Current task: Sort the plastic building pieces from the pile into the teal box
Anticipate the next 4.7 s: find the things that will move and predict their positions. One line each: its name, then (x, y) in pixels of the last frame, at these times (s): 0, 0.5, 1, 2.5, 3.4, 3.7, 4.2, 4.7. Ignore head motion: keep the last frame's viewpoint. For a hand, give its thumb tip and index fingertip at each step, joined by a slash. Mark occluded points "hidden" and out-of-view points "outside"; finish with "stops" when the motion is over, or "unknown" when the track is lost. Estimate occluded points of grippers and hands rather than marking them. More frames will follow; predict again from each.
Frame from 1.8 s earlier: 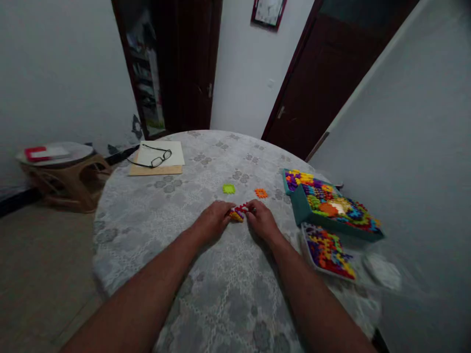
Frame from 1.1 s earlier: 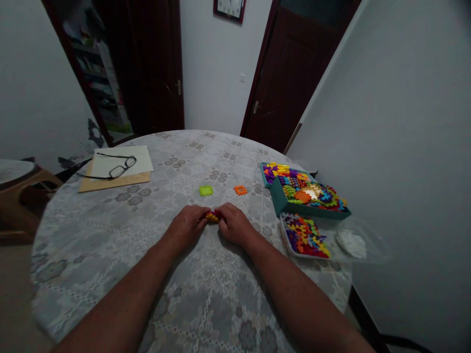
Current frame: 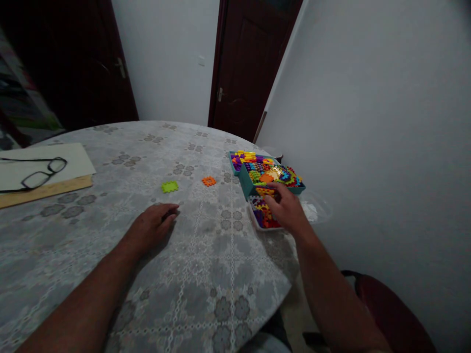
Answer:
orange square plastic piece: (209, 180) (209, 180) (209, 180) (167, 195) (265, 177) hidden hidden hidden
left hand: (175, 217)/(178, 210) (176, 216)/(178, 211) (175, 215)/(178, 211) (157, 205)/(164, 204) (160, 206)/(163, 206) (161, 206)/(163, 205) (161, 206)/(162, 206) (161, 205)/(166, 206)
right hand: (267, 196)/(265, 187) (278, 205)/(278, 204) (238, 215)/(231, 210) (163, 201)/(173, 194) (264, 179)/(266, 174) (297, 207)/(295, 199) (314, 216)/(314, 209) (319, 219)/(315, 212)

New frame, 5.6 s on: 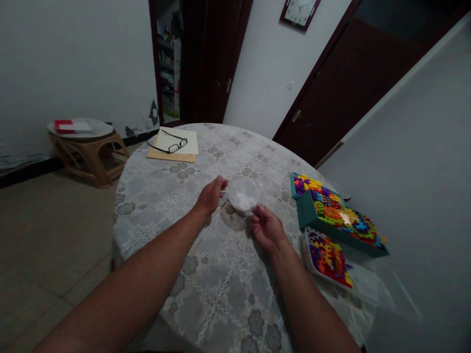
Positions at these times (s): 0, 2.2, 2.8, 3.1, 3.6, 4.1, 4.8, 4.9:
clear round plastic dish: (244, 195) (182, 179) stops
bunch of white plastic pieces: (241, 200) (255, 199) (239, 195) (234, 196) (234, 190) stops
clear rectangular plastic container: (342, 267) (342, 267) (342, 267) (342, 267) (342, 267) (342, 267) (334, 260) (336, 260)
bunch of colorful triangular plastic pieces: (328, 258) (328, 258) (328, 258) (328, 258) (328, 258) (328, 258) (318, 251) (320, 251)
right hand: (259, 206)/(260, 207) (228, 195)/(226, 185) (241, 204)/(243, 194) (244, 203)/(248, 195) (241, 206)/(245, 199) (292, 235)/(288, 224) (354, 291)/(352, 288) (355, 291)/(354, 292)

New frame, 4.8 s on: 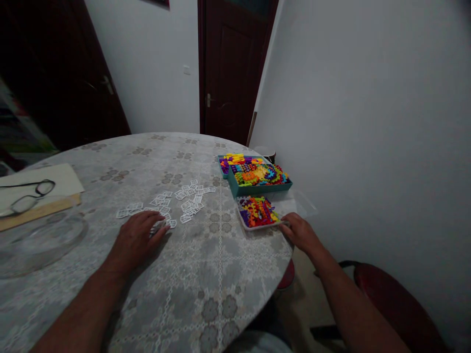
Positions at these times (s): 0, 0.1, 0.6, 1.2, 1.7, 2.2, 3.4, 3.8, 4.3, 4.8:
clear rectangular plastic container: (267, 212) (268, 211) (263, 219) (218, 178) (202, 152) (204, 147) (266, 227) (265, 221) (269, 222) (269, 222)
bunch of colorful triangular plastic pieces: (257, 212) (257, 211) (243, 226) (197, 196) (169, 202) (165, 202) (165, 202) (165, 202) (165, 202) (172, 202)
left hand: (166, 226)/(165, 221) (166, 226)/(164, 221) (167, 228)/(165, 223) (164, 224)/(163, 216) (165, 224)/(162, 214) (165, 224)/(162, 215) (161, 223)/(159, 213) (155, 221)/(152, 212) (159, 220)/(161, 208) (183, 207)/(179, 199)
right hand: (282, 225)/(282, 223) (282, 225)/(283, 225) (271, 240)/(273, 240) (224, 191)/(229, 191) (205, 173)/(208, 173) (208, 172)/(211, 173) (280, 244)/(280, 242) (279, 235)/(279, 233) (273, 244)/(264, 233) (146, 298)/(144, 287)

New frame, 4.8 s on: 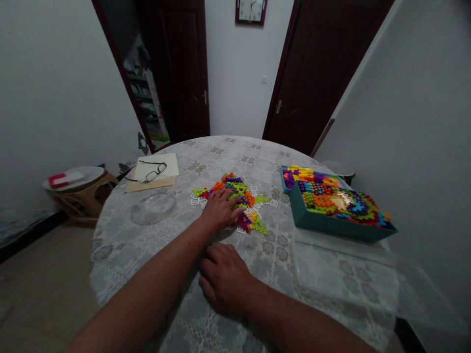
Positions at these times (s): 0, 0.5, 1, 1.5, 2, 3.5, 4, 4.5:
bunch of colorful triangular plastic pieces: (234, 201) (226, 200) (232, 197) (234, 197) (237, 194) (181, 208) stops
teal box: (340, 216) (340, 216) (340, 216) (340, 216) (340, 216) (346, 214) (349, 203) (267, 213)
heap of colorful interlocking plastic pieces: (342, 203) (342, 203) (342, 203) (342, 203) (342, 203) (345, 203) (348, 190) (264, 198)
left hand: (242, 209)/(240, 200) (216, 209)/(215, 197) (221, 221)/(222, 211) (232, 200)/(229, 192) (248, 197)/(248, 189) (307, 206)/(299, 213) (302, 195)/(293, 198) (209, 225)/(208, 231)
right hand: (201, 284)/(201, 272) (203, 281)/(203, 271) (208, 275)/(207, 273) (207, 276)/(207, 273) (203, 277)/(208, 272) unknown

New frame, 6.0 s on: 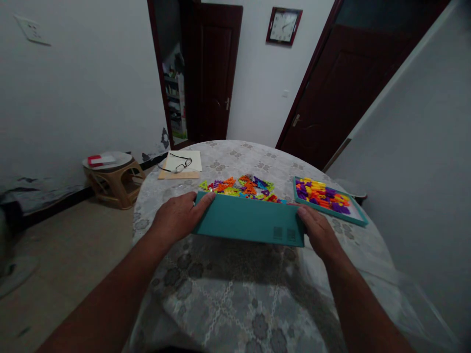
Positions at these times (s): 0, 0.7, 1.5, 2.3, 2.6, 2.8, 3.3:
teal box: (249, 220) (252, 210) (250, 196) (257, 189) (259, 186) (261, 183) (259, 174)
heap of colorful interlocking plastic pieces: (247, 197) hidden hidden (234, 212) (234, 212) (234, 212) (235, 206)
left hand: (209, 201)/(202, 201) (207, 185)/(211, 195) (218, 214)/(208, 198) (219, 217)/(209, 200) (219, 218)/(210, 201) (219, 218)/(211, 202) (233, 220)/(227, 196)
right hand: (297, 208)/(289, 208) (287, 226)/(297, 195) (287, 183)/(282, 187) unknown

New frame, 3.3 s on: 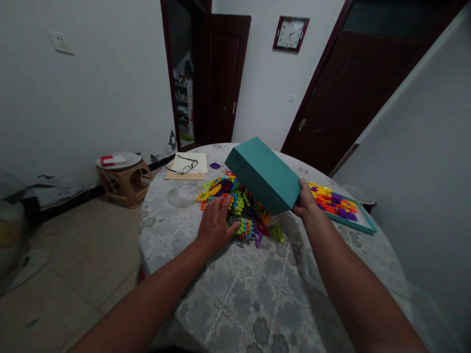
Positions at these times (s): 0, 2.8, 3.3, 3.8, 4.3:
teal box: (263, 176) (291, 225) (363, 223) (368, 221) (349, 229)
heap of colorful interlocking plastic pieces: (239, 206) (246, 199) stops
right hand: (299, 180)/(289, 183) (348, 274)/(340, 269) (410, 270)/(404, 269) (414, 267)/(406, 266) (394, 267)/(389, 268)

